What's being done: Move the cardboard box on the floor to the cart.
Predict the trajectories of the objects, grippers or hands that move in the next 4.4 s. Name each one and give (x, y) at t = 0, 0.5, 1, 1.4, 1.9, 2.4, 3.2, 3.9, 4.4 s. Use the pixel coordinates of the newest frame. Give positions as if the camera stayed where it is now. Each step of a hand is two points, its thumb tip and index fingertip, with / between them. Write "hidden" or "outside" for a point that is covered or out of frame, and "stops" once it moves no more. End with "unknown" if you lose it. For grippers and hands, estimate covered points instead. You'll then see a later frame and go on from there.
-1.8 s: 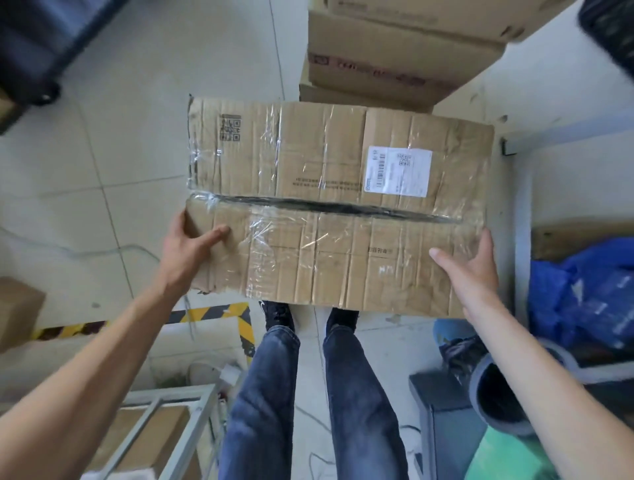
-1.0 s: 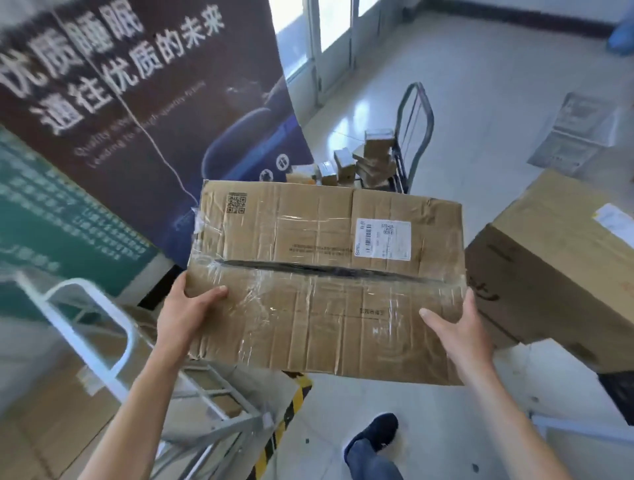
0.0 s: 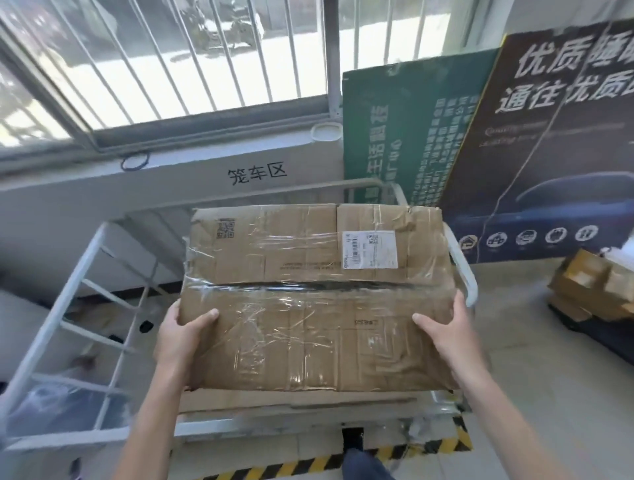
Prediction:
worn cardboard box covered in clear tape: (319, 295) (318, 314) (333, 277) (334, 268) (333, 254) (336, 246) stops
left hand: (215, 311)/(194, 299) (253, 331)/(234, 334) (292, 296)/(274, 294) (312, 299)/(297, 291) (308, 281)/(299, 270) (331, 280)/(329, 265) outside outside outside
right hand: (414, 313)/(457, 288) (384, 327)/(414, 317) (379, 296)/(388, 283) (352, 299)/(366, 282) (354, 279)/(361, 266) (359, 297)/(373, 280) outside outside unknown

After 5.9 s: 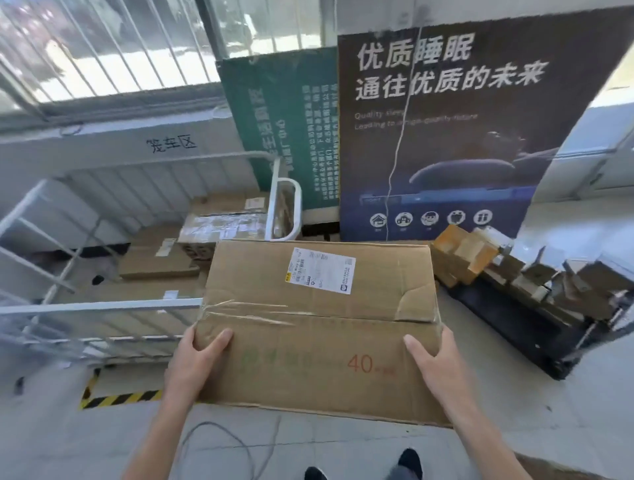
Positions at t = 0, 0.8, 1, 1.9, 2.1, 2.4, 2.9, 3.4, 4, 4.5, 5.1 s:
cardboard box with red 40: (322, 322) (153, 255) (144, 232) (223, 289) (225, 290) (237, 284) (231, 278) stops
left hand: (228, 330)/(212, 326) (55, 259)/(45, 268) (64, 230)/(54, 241) (180, 290)/(169, 289) (181, 289)/(171, 288) (193, 279)/(185, 279) (199, 246)/(199, 238) (232, 263)/(245, 247) (420, 429)/(443, 396) outside outside
right hand: (407, 335)/(426, 325) (217, 234)/(239, 218) (199, 216)/(222, 203) (254, 276)/(269, 269) (231, 282)/(246, 271) (245, 276)/(259, 266) (218, 251)/(232, 239) (241, 271)/(265, 257) (431, 460)/outside outside outside

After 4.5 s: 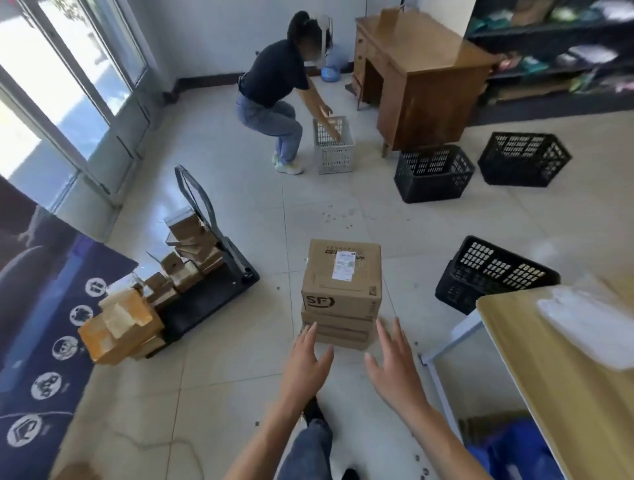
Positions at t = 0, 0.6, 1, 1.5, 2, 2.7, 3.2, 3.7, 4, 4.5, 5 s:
cardboard box with SF logo: (343, 275) (343, 275) (342, 279) (326, 249) (199, 255) outside outside outside outside outside outside
left hand: (331, 344)/(316, 321) (328, 267)/(318, 257) (327, 272)/(310, 268) (309, 242)/(292, 238) (198, 262)/(150, 288) outside unknown
right hand: (366, 351)/(381, 315) (365, 276)/(377, 259) (362, 273)/(382, 264) (347, 235)/(363, 223) (238, 217)/(243, 194) outside outside outside outside outside outside

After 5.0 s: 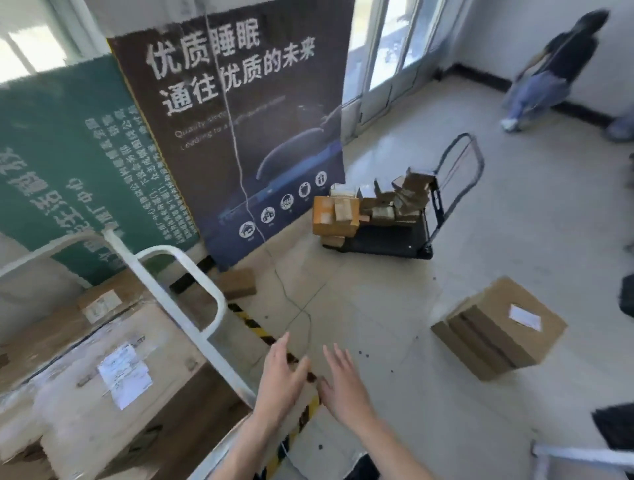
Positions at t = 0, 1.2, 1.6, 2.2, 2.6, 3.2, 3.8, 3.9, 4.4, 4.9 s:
cardboard box with round logo: (513, 322) (513, 322) (513, 322) (518, 317) (541, 297) (547, 211) (401, 317) (365, 348) (96, 414) outside
left hand: (307, 354)/(286, 330) (597, 337)/(581, 321) (554, 311)/(539, 300) (505, 304)/(486, 297) (522, 289)/(508, 280) (526, 227)/(488, 223) (374, 383)/(311, 408) (334, 430)/(267, 468) outside outside
right hand: (319, 374)/(327, 341) (633, 341)/outside (604, 336)/(613, 339) (538, 340)/(546, 347) (571, 316)/(572, 318) (591, 223)/(585, 212) (437, 288)/(427, 268) (404, 308)/(393, 288) (192, 344)/(175, 311) (107, 330)/(112, 303)

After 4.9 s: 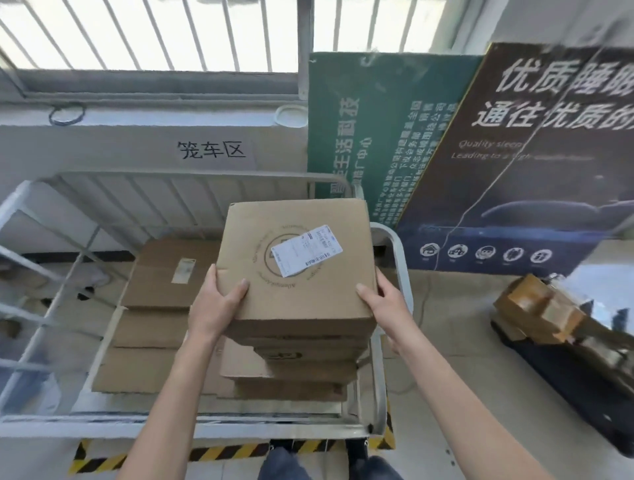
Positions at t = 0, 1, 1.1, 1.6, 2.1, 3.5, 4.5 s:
cardboard box with round logo: (297, 262) (306, 328) stops
left hand: (246, 279)/(213, 264) outside/(605, 453) outside outside outside outside outside
right hand: (357, 285)/(366, 264) outside outside outside outside outside outside

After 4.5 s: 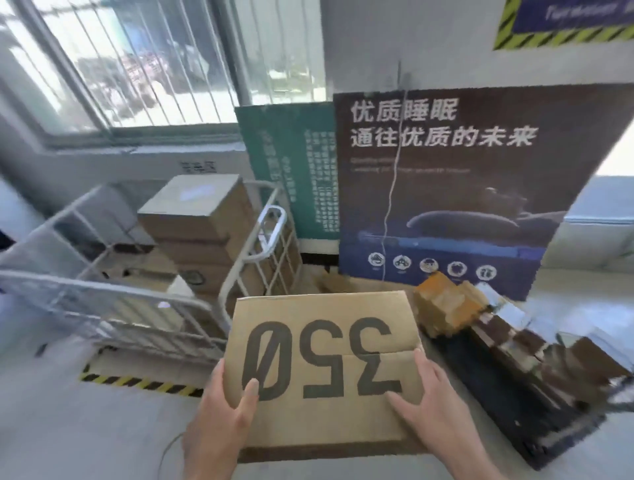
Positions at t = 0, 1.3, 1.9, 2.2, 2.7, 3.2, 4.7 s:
shoe box marked 350: (322, 364) (154, 149) (165, 166) (169, 164) (120, 143) (80, 132) (85, 128)
left hand: (251, 377)/(220, 359) (108, 150)/(108, 147) (131, 176)/(138, 175) (135, 171)/(145, 170) (104, 130)/(110, 116) (65, 125)/(74, 112) (54, 139)/(67, 140)
right hand: (384, 387)/(417, 343) (177, 154)/(192, 146) (193, 172)/(203, 164) (191, 171)/(202, 165) (126, 142)/(138, 124) (109, 132)/(120, 114) (119, 132)/(134, 116)

